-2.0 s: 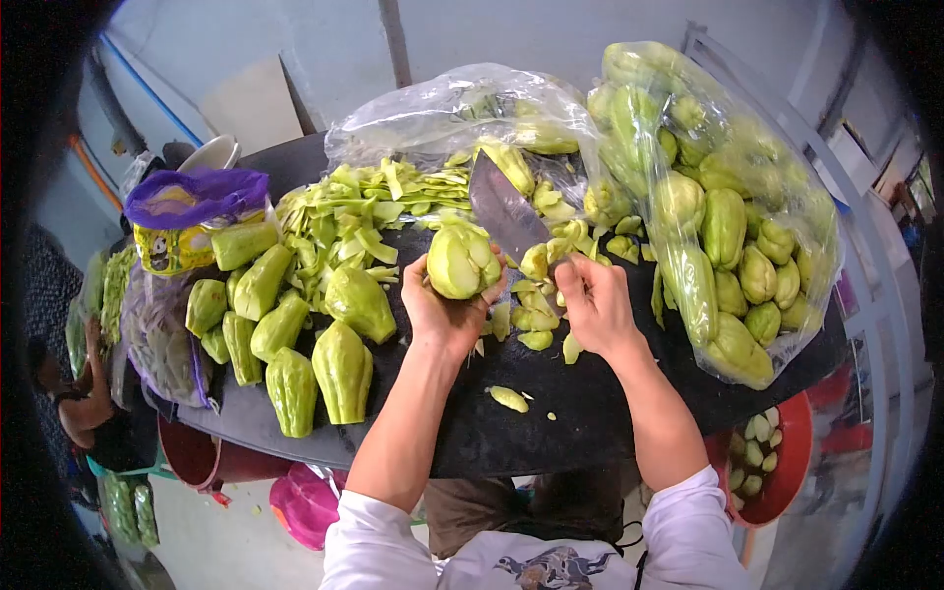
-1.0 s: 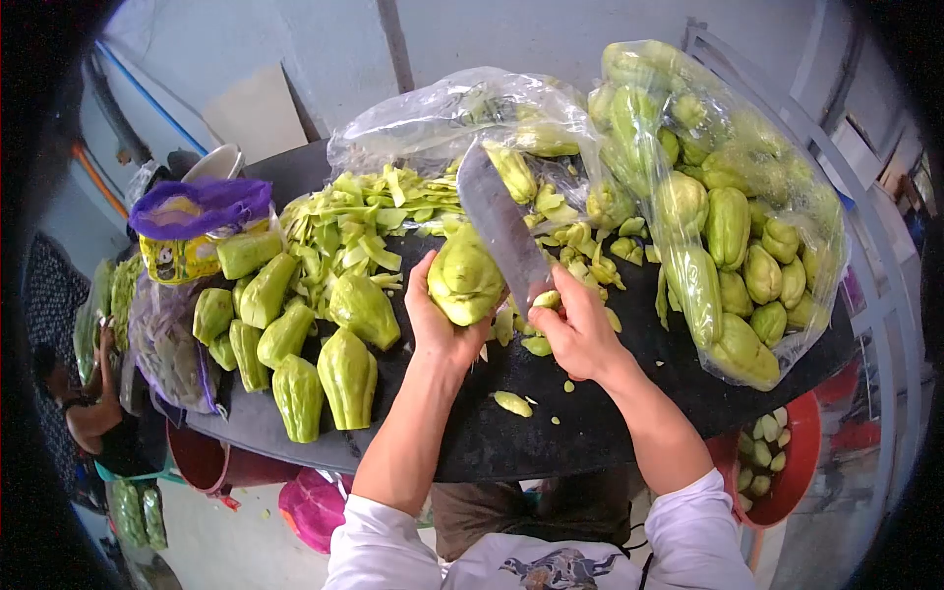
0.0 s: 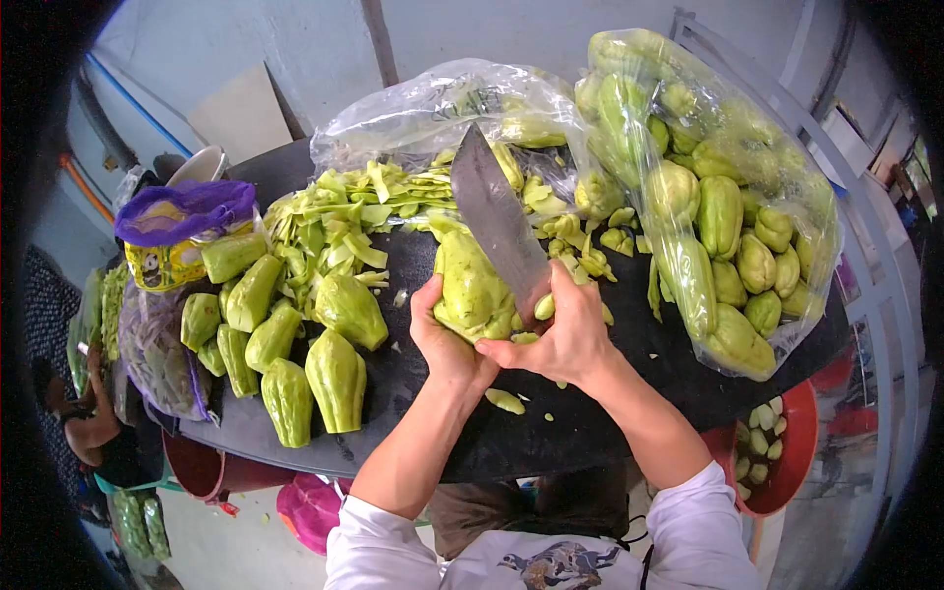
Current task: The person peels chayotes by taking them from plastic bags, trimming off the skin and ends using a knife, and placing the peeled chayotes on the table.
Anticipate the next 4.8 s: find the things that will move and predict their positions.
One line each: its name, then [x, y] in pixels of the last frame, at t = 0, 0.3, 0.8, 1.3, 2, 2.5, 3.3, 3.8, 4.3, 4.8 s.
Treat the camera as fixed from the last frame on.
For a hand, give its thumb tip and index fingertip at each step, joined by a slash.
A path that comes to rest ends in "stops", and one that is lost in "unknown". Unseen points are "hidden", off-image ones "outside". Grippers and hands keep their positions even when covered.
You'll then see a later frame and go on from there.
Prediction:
large knife with red handle: [501, 224] [498, 230] [465, 247] [472, 234] [534, 217] [543, 222] [538, 227] [531, 217] [511, 241] [527, 232]
peeled pale green chayote: [472, 289] [479, 295] [486, 308] [473, 283] [460, 278] [467, 281] [461, 283] [457, 280] [461, 281] [355, 275]
left hand: [430, 275]/[473, 246] [436, 272]/[486, 250] [440, 271]/[488, 257] [422, 256]/[469, 236] [408, 253]/[467, 248] [425, 257]/[463, 244] [421, 257]/[472, 237] [421, 254]/[466, 249] [422, 254]/[463, 247] [364, 261]/[328, 218]
right hand: [484, 348]/[532, 277] [484, 357]/[530, 288] [479, 349]/[517, 290] [498, 303]/[517, 303] [559, 251]/[561, 310] [567, 248]/[575, 311] [547, 288]/[549, 277] [539, 282]/[540, 265] [549, 260]/[552, 248] [565, 246]/[582, 214]

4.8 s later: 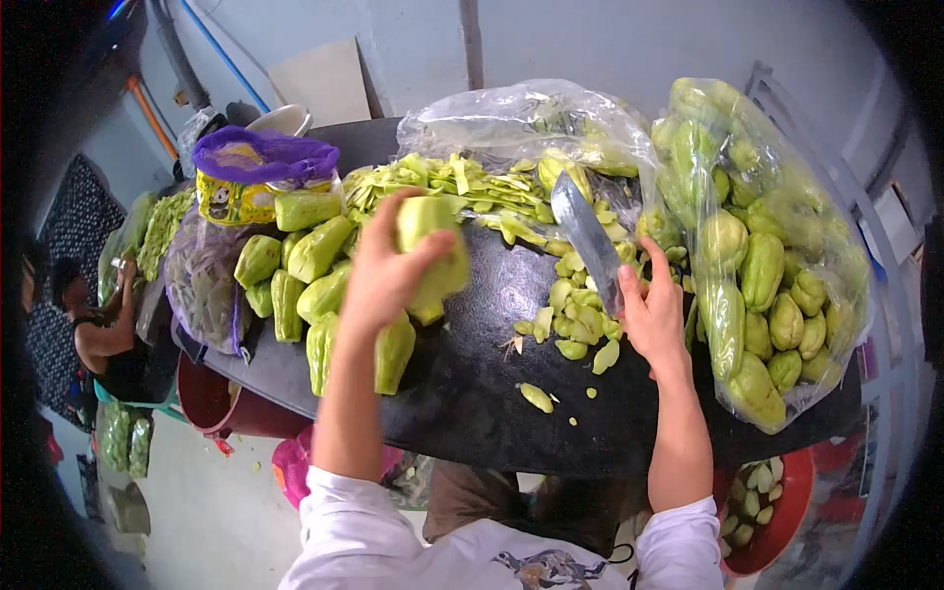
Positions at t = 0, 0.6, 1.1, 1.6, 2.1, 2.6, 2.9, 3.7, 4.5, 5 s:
large knife with red handle: [592, 248] [693, 217] [752, 203] [755, 203] [744, 198] [732, 197] [692, 210] [617, 237] [571, 238] [586, 242]
peeled pale green chayote: [432, 251] [404, 217] [370, 251] stops
ridged green chayote: [659, 229] [659, 229] [662, 230] [658, 232] [639, 221] [606, 192] [593, 219] [571, 304] [564, 289] [511, 251]
left hand: [451, 238]/[422, 194] [442, 222]/[427, 184] [649, 221]/[651, 207] [670, 226]/[669, 212] [656, 218]/[643, 206] [593, 179]/[592, 180] [585, 235]/[582, 201] [557, 329]/[561, 279] [551, 303]/[543, 263] [504, 249]/[500, 222]
right hand: [623, 267]/[642, 243] [677, 258]/[705, 236] [723, 264]/[760, 232] [724, 266]/[762, 233] [717, 269]/[756, 231] [707, 266]/[745, 227] [675, 261]/[689, 253] [573, 348]/[638, 307] [566, 318]/[598, 318] [594, 287]/[601, 318]

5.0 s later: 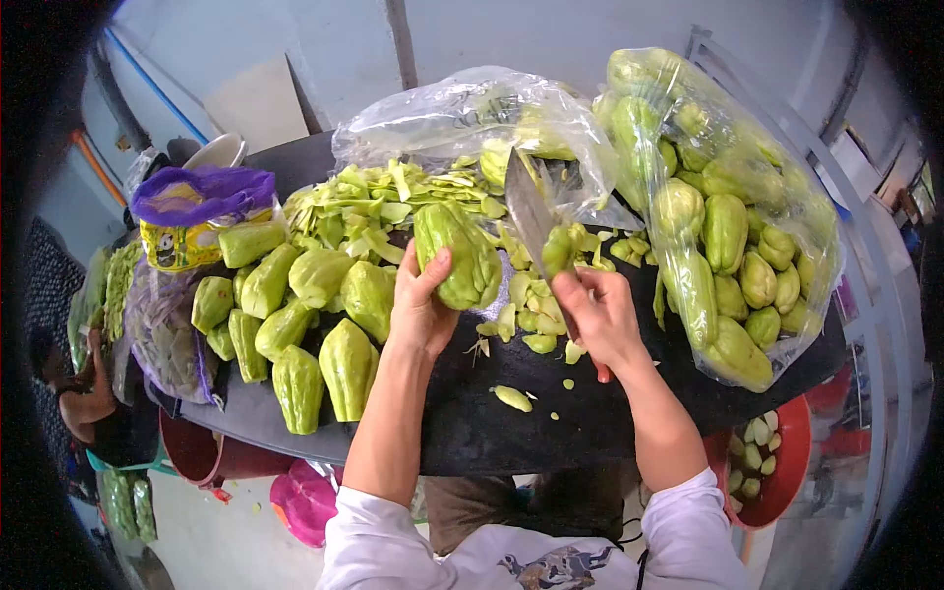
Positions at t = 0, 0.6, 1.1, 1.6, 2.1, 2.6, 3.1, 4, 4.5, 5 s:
large knife with red handle: [537, 233] [528, 240] [530, 241] [503, 252] [490, 255] [535, 237] [523, 245] [543, 229] [522, 246] [526, 244]
ridged green chayote: [457, 257] [488, 289] [502, 299] [493, 305] [492, 297] [486, 280] [497, 295] [477, 274] [493, 282] [498, 290]
left hand: [450, 255]/[444, 225] [461, 243]/[496, 247] [488, 263]/[505, 257] [459, 260]/[492, 248] [457, 253]/[483, 244] [458, 248]/[482, 247] [481, 256]/[497, 256] [431, 248]/[476, 243] [454, 248]/[493, 243] [464, 258]/[492, 250]
right hand: [552, 280]/[565, 308] [521, 317]/[544, 291] [504, 358]/[551, 281] [492, 355]/[544, 308] [502, 333]/[535, 313] [508, 329]/[560, 282] [505, 340]/[566, 292] [546, 277]/[564, 276] [507, 332]/[563, 290] [501, 338]/[567, 282]

